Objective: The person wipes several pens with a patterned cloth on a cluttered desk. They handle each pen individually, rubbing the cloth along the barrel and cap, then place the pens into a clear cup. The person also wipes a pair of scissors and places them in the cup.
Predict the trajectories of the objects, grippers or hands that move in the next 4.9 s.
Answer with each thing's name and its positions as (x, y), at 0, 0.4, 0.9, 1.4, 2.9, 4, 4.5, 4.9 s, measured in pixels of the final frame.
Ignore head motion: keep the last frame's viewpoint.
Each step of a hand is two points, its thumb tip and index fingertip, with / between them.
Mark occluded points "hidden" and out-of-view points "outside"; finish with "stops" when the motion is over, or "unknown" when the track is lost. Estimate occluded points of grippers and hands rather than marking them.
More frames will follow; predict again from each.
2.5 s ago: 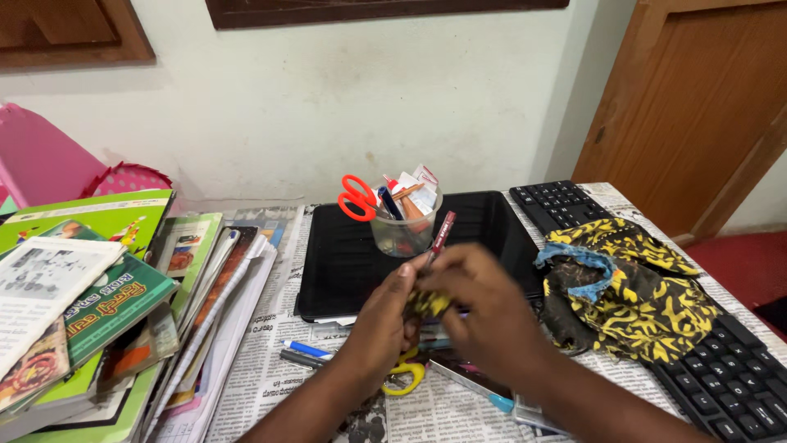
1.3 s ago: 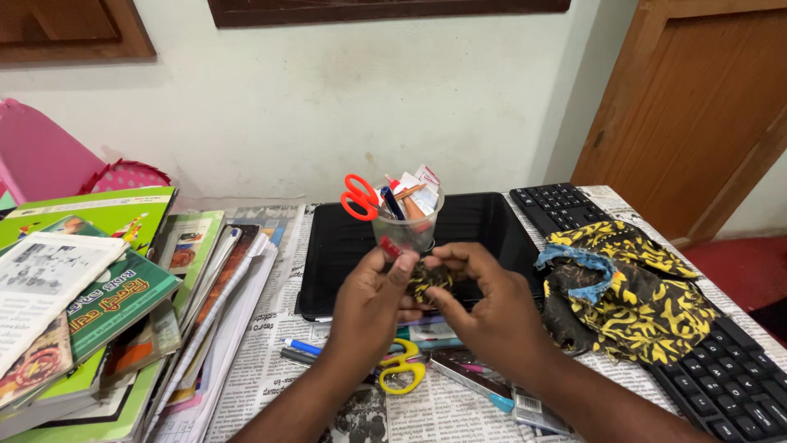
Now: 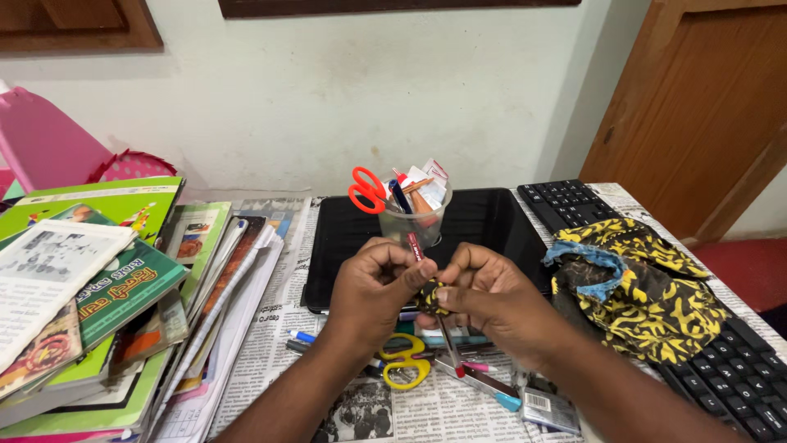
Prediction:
red-capped clear pen: (437, 306) (438, 308) (445, 304) (438, 292) (418, 286) (426, 293) (405, 276) (401, 305)
small black and yellow patterned cloth: (430, 298) (433, 307) (442, 307) (439, 302) (423, 314) (428, 309) (432, 310) (423, 280)
left hand: (430, 269)/(422, 276) (432, 269)/(421, 272) (438, 273)/(419, 284) (408, 248)/(428, 251) (393, 247)/(388, 239) (404, 246)/(403, 239) (360, 228)/(361, 225) (410, 245)/(425, 238)
right hand: (445, 292)/(450, 285) (440, 293)/(437, 278) (434, 291)/(432, 255) (441, 295)/(441, 265) (433, 310)/(435, 278) (439, 311)/(439, 274) (438, 316)/(434, 284) (443, 297)/(434, 281)

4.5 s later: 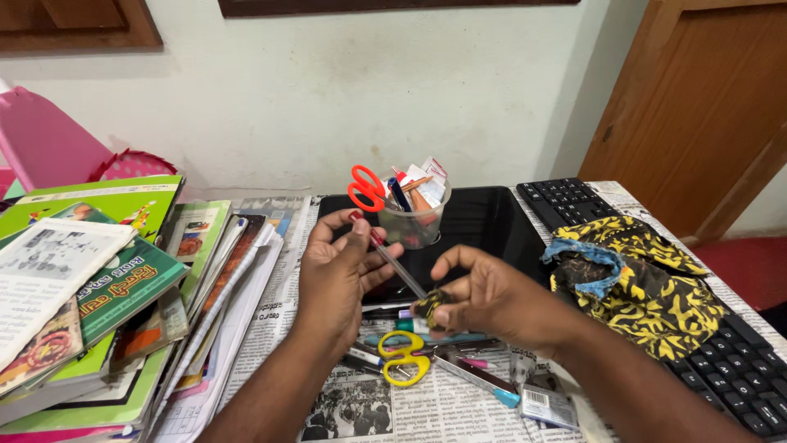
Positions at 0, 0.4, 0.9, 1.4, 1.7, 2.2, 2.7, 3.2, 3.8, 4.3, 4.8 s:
red-capped clear pen: (403, 273) (400, 302) (418, 284) (418, 303) (414, 307) (415, 310) (408, 298) (437, 311) (433, 269) (436, 276) (430, 268)
small black and yellow patterned cloth: (430, 308) (422, 278) (442, 277) (452, 252) (443, 257) (468, 247) (427, 280) (443, 260) (440, 277) (449, 264) (437, 282)
left hand: (359, 225)/(359, 223) (409, 242)/(424, 235) (428, 265)/(427, 232) (439, 276)/(445, 256) (434, 273)/(446, 251) (433, 277)/(448, 263) (422, 265)/(436, 248) (436, 279)/(441, 251) (422, 266)/(424, 253) (415, 260)/(410, 251) (420, 264)/(419, 249)
right hand: (436, 314)/(433, 281) (441, 294)/(432, 279) (439, 292)/(441, 261) (458, 259)/(456, 246) (449, 269)/(445, 251) (470, 254)/(465, 237) (429, 295)/(436, 277) (452, 270)/(451, 254) (446, 267)/(442, 254) (453, 261)/(463, 254) (435, 291)/(441, 254)

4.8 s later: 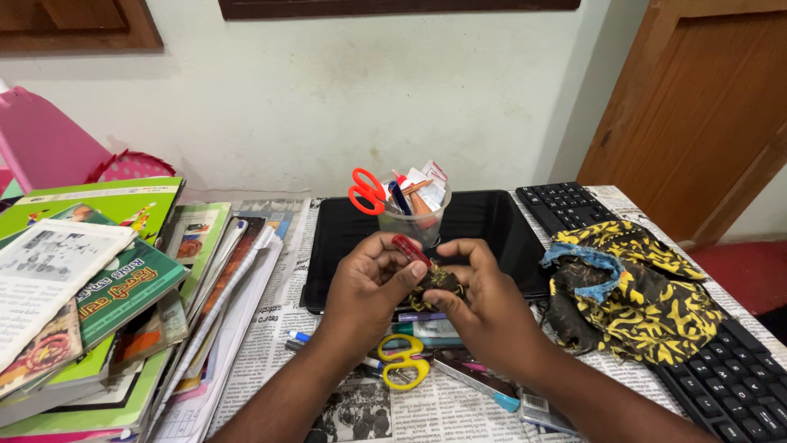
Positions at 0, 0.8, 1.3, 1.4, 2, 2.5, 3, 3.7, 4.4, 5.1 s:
red-capped clear pen: (430, 271) (440, 290) (438, 295) (440, 297) (437, 301) (435, 299) (434, 296) (446, 300) (439, 306) (411, 269)
small black and yellow patterned cloth: (437, 285) (431, 303) (429, 293) (431, 292) (422, 311) (430, 305) (422, 306) (440, 302) (438, 320) (438, 316)
left hand: (420, 267)/(419, 252) (420, 269)/(424, 250) (419, 267)/(423, 251) (419, 268)/(425, 255) (423, 273)/(429, 258) (422, 261)/(431, 254) (417, 261)/(426, 255) (427, 266)/(434, 262) (418, 264)/(425, 264) (391, 242)/(397, 242)
right hand: (435, 294)/(441, 258) (438, 287)/(436, 280) (427, 295)/(429, 281) (429, 295)/(425, 277) (431, 293)/(405, 300) (457, 257)/(400, 286) (424, 296)/(406, 281) (438, 278)/(429, 301) (436, 289)/(421, 310) (423, 290)/(417, 311)

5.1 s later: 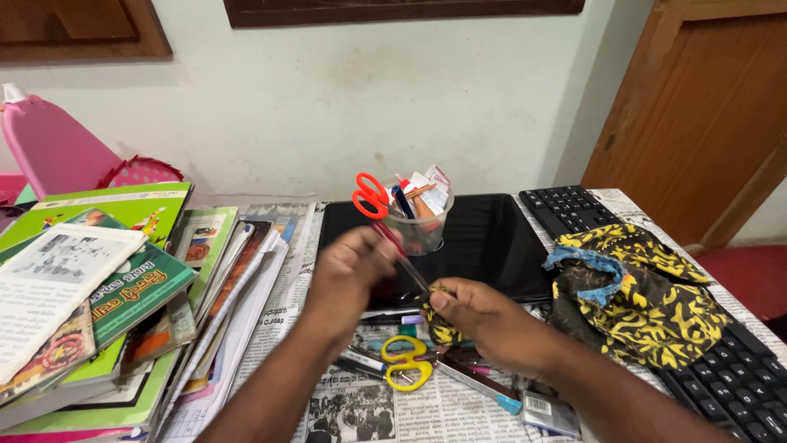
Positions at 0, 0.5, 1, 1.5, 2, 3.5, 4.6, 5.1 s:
red-capped clear pen: (414, 273) (442, 288) (431, 281) (435, 278) (414, 267) (423, 326) (467, 185) (432, 203)
small black and yellow patterned cloth: (441, 320) (449, 313) (444, 306) (447, 303) (450, 309) (460, 250) (504, 193) (494, 221)
left hand: (395, 247)/(401, 246) (427, 278)/(429, 272) (411, 264)/(411, 259) (419, 269)/(417, 264) (391, 246)/(389, 248) (432, 273)/(445, 278) (386, 243)/(382, 243) (402, 263)/(401, 257)
right hand: (426, 294)/(420, 315) (441, 285)/(422, 300) (433, 289)/(433, 308) (441, 285)/(434, 301) (438, 289)/(437, 308) (461, 272)/(459, 256) (509, 149)/(503, 163) (425, 168)/(436, 155)

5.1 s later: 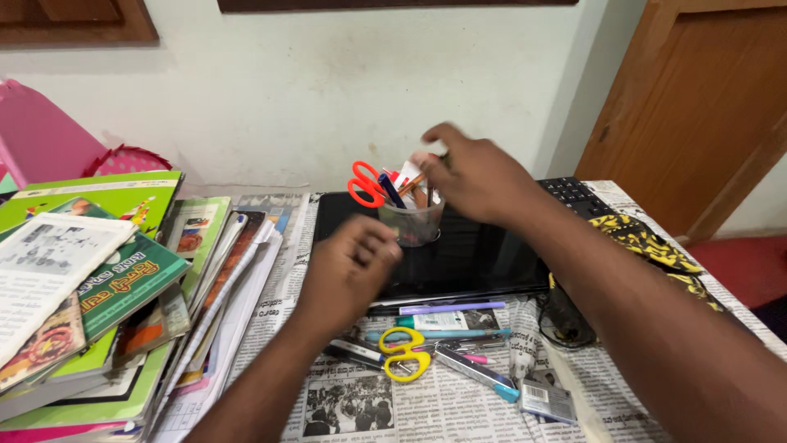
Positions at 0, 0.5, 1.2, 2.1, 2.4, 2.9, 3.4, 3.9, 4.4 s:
red-capped clear pen: (430, 193) (397, 195) stops
small black and yellow patterned cloth: (492, 210) (483, 233) (473, 235) (472, 239) (471, 240) (467, 229) (458, 236) (453, 243) (445, 241)
yellow-handled scissors: (408, 352) (413, 350) (416, 344) (416, 344) (416, 344) (424, 279) (443, 324) stops
white and black pen: (360, 352) (360, 352) (360, 352) (360, 352) (371, 350) (382, 268) (399, 235) (443, 259) (437, 245)
left hand: (400, 253)/(398, 247) (410, 376)/(413, 341) (405, 291)/(410, 290) (340, 371)/(355, 341) (362, 372)/(361, 343) (383, 270)/(373, 272) (380, 233)/(391, 244) (437, 274)/(442, 270) (434, 274)/(430, 254)
right hand: (423, 157)/(433, 144) (497, 247)/(477, 216) (478, 247)/(466, 221) (475, 250)/(461, 224) (474, 253)/(458, 227) (470, 237)/(460, 200) (467, 241)/(469, 222) (460, 258)/(456, 240) (450, 262)/(441, 246)

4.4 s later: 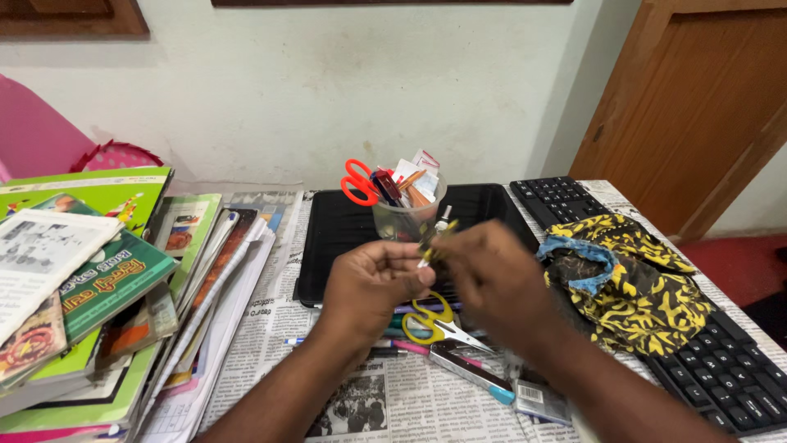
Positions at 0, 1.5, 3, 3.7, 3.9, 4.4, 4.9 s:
small black and yellow patterned cloth: (439, 240) (429, 239) (431, 240) (437, 241) (439, 234) (463, 228) (430, 241)
left hand: (428, 273)/(425, 253) (420, 265)/(406, 230) (410, 267)/(411, 255) (406, 270)/(418, 258) (406, 270)/(416, 258) (408, 275)/(418, 260) (414, 282)/(420, 266)
right hand: (444, 261)/(435, 245) (439, 265)/(434, 239) (451, 260)/(446, 237) (445, 263)/(435, 243) (455, 252)/(443, 234) (467, 240)/(459, 217) (453, 265)/(440, 243)

